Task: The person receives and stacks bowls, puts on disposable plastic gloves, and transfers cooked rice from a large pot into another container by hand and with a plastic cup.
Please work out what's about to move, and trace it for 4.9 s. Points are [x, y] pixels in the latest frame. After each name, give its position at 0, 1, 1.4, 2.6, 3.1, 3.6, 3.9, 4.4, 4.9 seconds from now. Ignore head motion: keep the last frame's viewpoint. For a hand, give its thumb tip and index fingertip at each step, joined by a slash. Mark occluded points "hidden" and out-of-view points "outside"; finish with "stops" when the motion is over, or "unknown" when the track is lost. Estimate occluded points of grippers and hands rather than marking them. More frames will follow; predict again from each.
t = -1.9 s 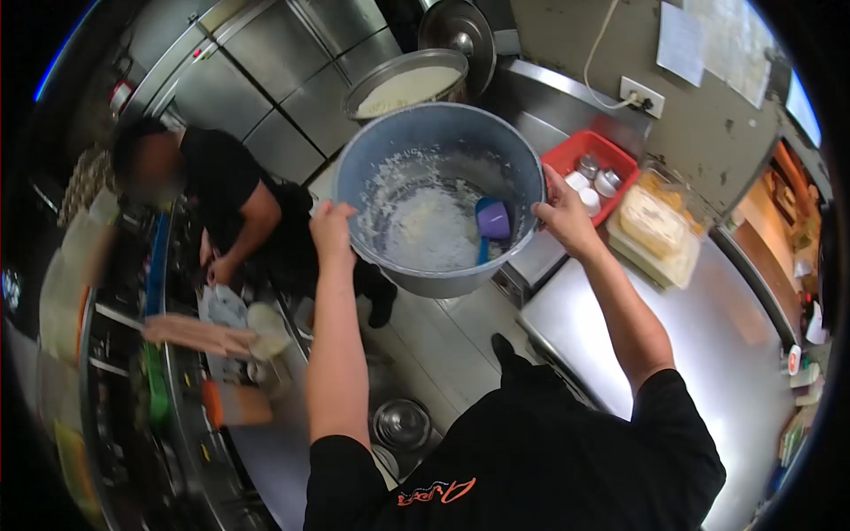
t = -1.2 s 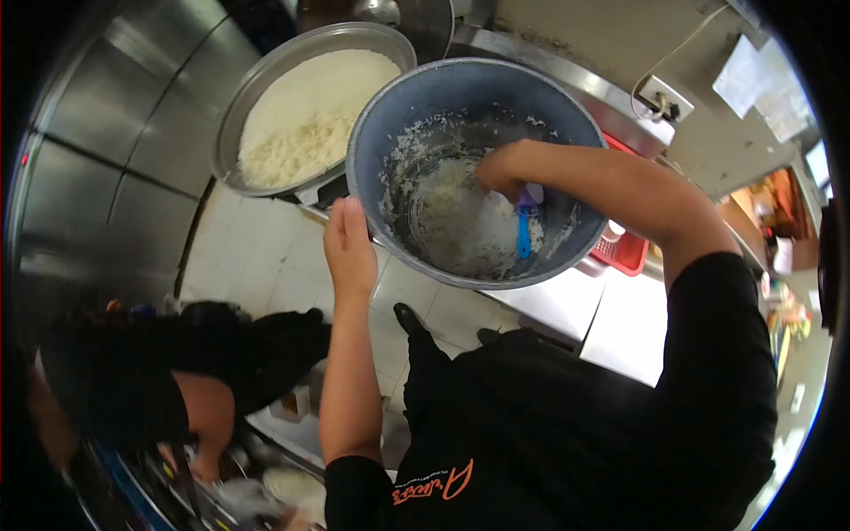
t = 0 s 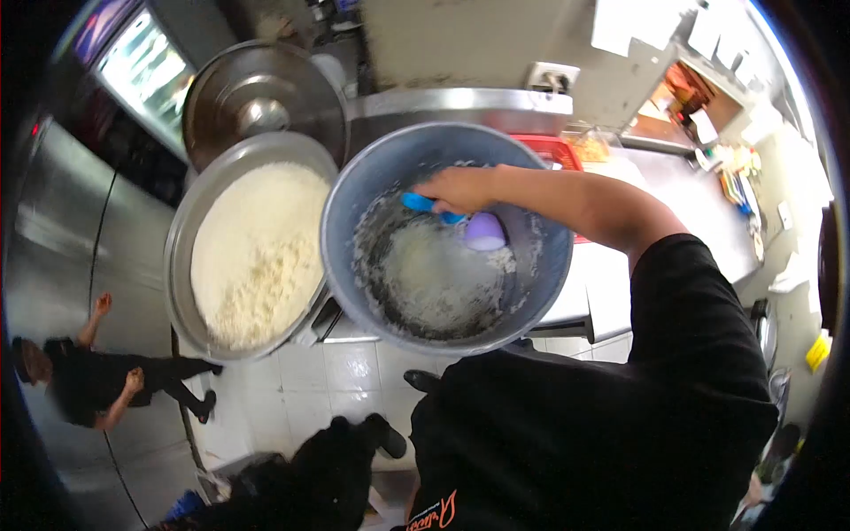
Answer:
purple plastic cup: [485, 232] [485, 232] [490, 253] [318, 278] stops
blue rice paddle: [430, 206] [558, 218] stops
peach towel: [741, 451] [741, 451] [741, 451] [741, 451] [741, 451] outside hidden [471, 517] [421, 465]
left hand: [425, 423]/[423, 429] [427, 442]/[423, 448] [420, 418]/[420, 423] [505, 492]/[517, 489] outside unknown
right hand: [437, 214]/[424, 202] [503, 161]/[495, 155] [497, 237]/[489, 231] [308, 256]/[293, 256] outside unknown

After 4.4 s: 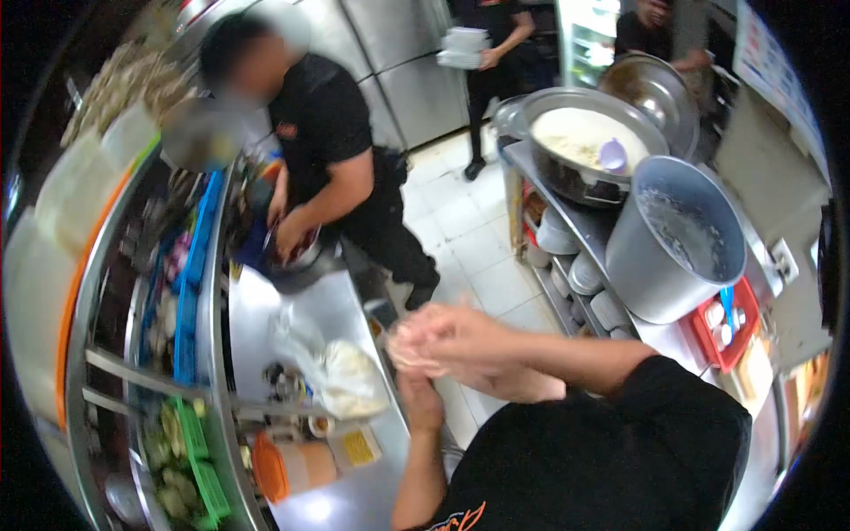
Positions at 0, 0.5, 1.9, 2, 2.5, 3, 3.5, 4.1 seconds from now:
peach towel: [465, 358] [496, 296] [583, 334] [583, 336] [565, 416] [605, 506] outside outside
left hand: [395, 367]/[406, 341] [515, 299]/[520, 297] [574, 304]/[571, 298] [572, 308]/[569, 304] [526, 408]/[522, 402] outside/[601, 526] outside outside
right hand: [421, 352]/[407, 341] [530, 289]/[530, 304] [630, 354]/[630, 341] [630, 364]/[630, 350] [637, 420]/[633, 413] [631, 498]/[628, 494] outside outside

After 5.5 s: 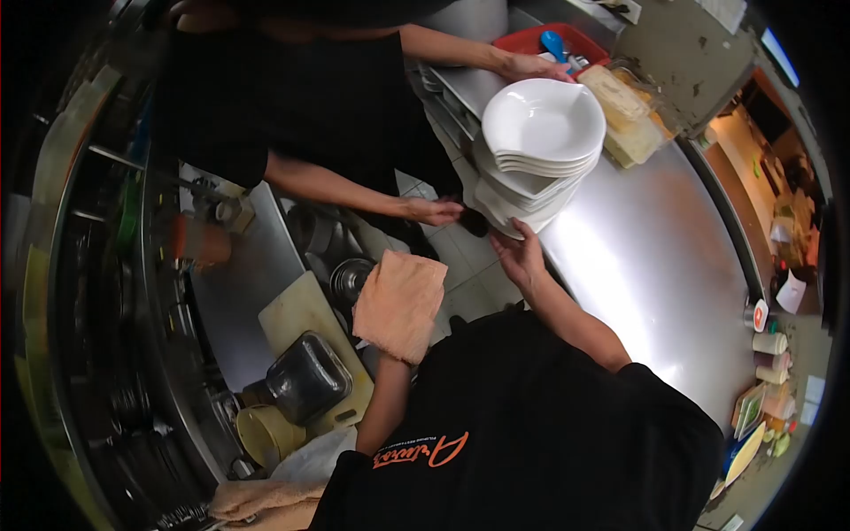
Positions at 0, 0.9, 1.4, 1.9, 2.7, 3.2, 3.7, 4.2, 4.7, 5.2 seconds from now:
peach towel: [400, 305] [385, 325] [351, 255] [281, 191] [297, 170] [303, 121] [296, 45] [352, 56] [363, 57] [369, 69]
stack of round white bowls: [543, 127] [583, 126] [580, 122] [580, 122] [580, 122] [580, 122] [580, 122] [580, 122] [596, 179] [556, 138]
stack of squarish white plates: [523, 195] [578, 196] [574, 161] stops
left hand: [437, 289]/[432, 265] [416, 304]/[404, 288] [381, 229]/[377, 221] [254, 186]/[261, 189] [291, 162]/[303, 158] [297, 118]/[307, 116] [297, 36]/[305, 31] [355, 47]/[363, 52] [367, 45]/[376, 52] [379, 62]/[382, 70]
right hand: [516, 221]/[508, 217] [611, 211]/[599, 212] [512, 217]/[504, 218] [378, 113]/[370, 126] [358, 104]/[360, 108] [380, 115]/[388, 117] [374, 101]/[387, 114] [543, 110]/[548, 124] [597, 177]/[606, 195] [505, 142]/[529, 152]

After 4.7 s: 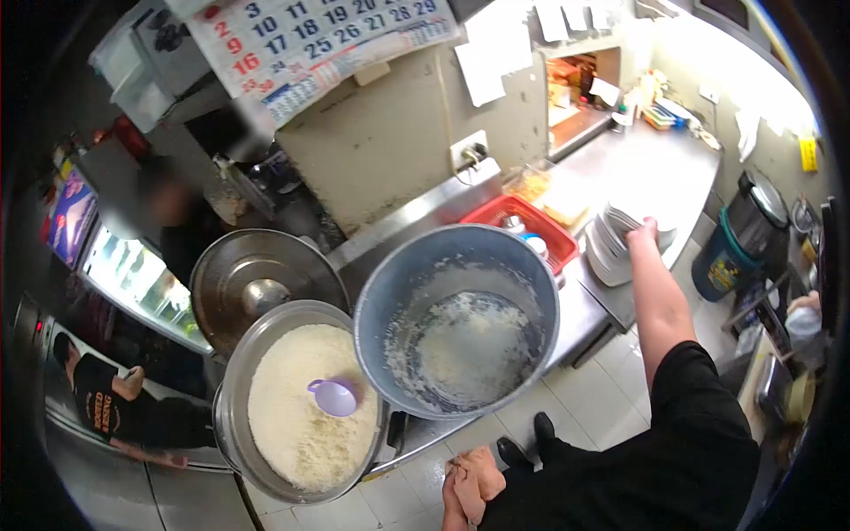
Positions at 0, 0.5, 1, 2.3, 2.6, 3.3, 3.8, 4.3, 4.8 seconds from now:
purple plastic cup: [335, 397] [335, 397] [335, 397] [335, 397] [335, 397] [335, 397] [335, 397] [259, 367] [284, 409]
peach towel: [475, 478] [509, 462] [572, 347] [585, 334] [577, 358] [548, 426] [318, 524] [267, 495] [266, 488]
stack of round white bowls: [640, 219] [695, 205] [692, 363] [717, 389] [710, 396] [709, 396] hidden hidden hidden
left hand: [453, 473]/[463, 462] [502, 450]/[509, 446] [571, 329]/[566, 335] [586, 316]/[578, 320] [592, 315]/[584, 317] [532, 408]/[530, 399] [296, 526]/[295, 515] [256, 483]/[248, 483] [262, 476]/[249, 481]
right hand: [646, 215]/[641, 216] [703, 233]/[693, 228] [685, 392]/[681, 387] [704, 406]/[693, 416] [698, 411]/[691, 415] [603, 426]/[609, 426] [311, 386]/[295, 386] [272, 373]/[271, 360] [296, 416]/[293, 405]

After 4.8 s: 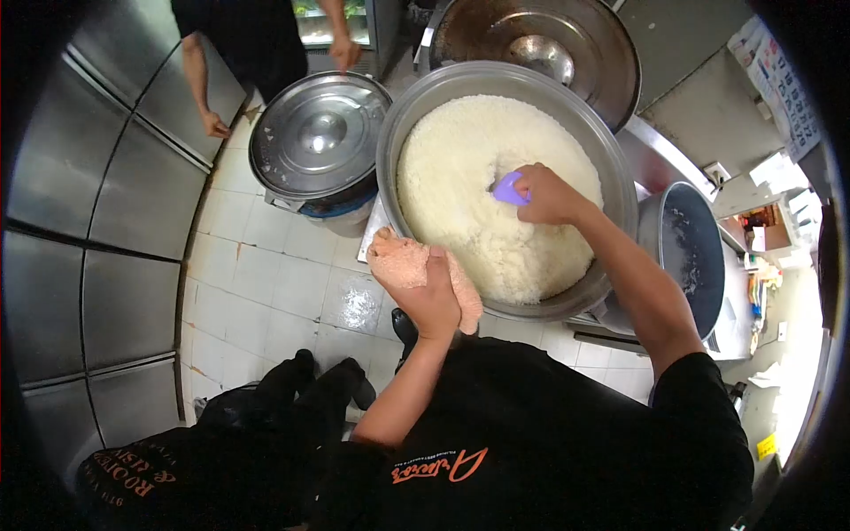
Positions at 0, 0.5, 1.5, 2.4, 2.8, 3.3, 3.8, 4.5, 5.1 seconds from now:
purple plastic cup: [511, 189] [571, 254] [675, 155] [488, 195] [582, 274] [708, 214] [605, 178] [459, 152] [535, 248]
peach towel: [422, 273] [412, 282] [388, 292] [429, 271] [433, 276] [399, 254] [402, 232] [406, 224] [408, 231]
left hand: [436, 253]/[384, 242] [400, 263]/[388, 249] [381, 270]/[374, 254] [431, 257]/[388, 259] [426, 253]/[387, 255] [398, 232]/[363, 237] [418, 220]/[357, 211] [410, 219]/[372, 211] [415, 227]/[372, 216]
right hand: [527, 210]/[536, 198] [574, 263]/[564, 253] [675, 176]/[685, 176] [504, 200]/[508, 193] [572, 261]/[562, 252] [698, 223]/[697, 201] [675, 178]/[683, 160] [476, 157]/[481, 150] [542, 255]/[539, 244]

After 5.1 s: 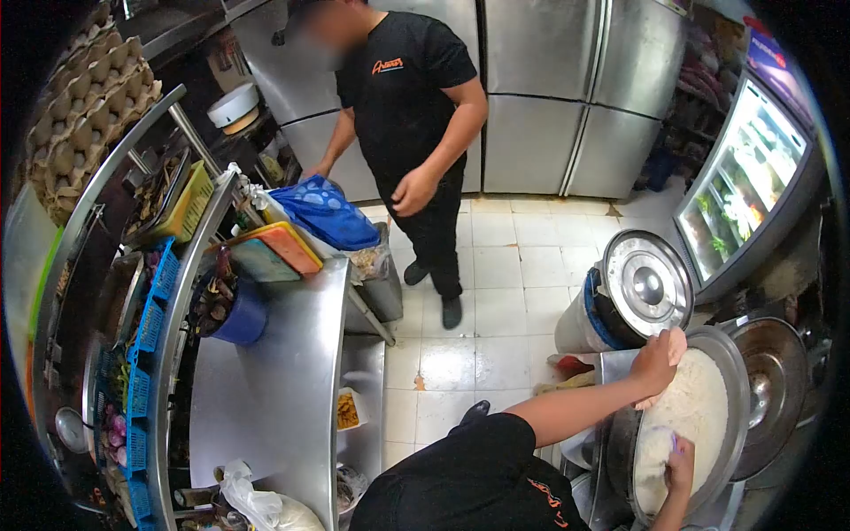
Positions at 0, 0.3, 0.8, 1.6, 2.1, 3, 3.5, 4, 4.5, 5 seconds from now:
purple plastic cup: [672, 445] [690, 478] outside [698, 345] [661, 429] hidden [718, 385] [664, 415] [702, 508] hidden
left hand: [669, 363]/[666, 336] [666, 357]/[667, 350] [672, 354]/[671, 329] stops
right hand: [667, 454]/[672, 448] [700, 485]/[702, 472] outside [694, 356]/[697, 357] [657, 449]/[668, 446] unknown

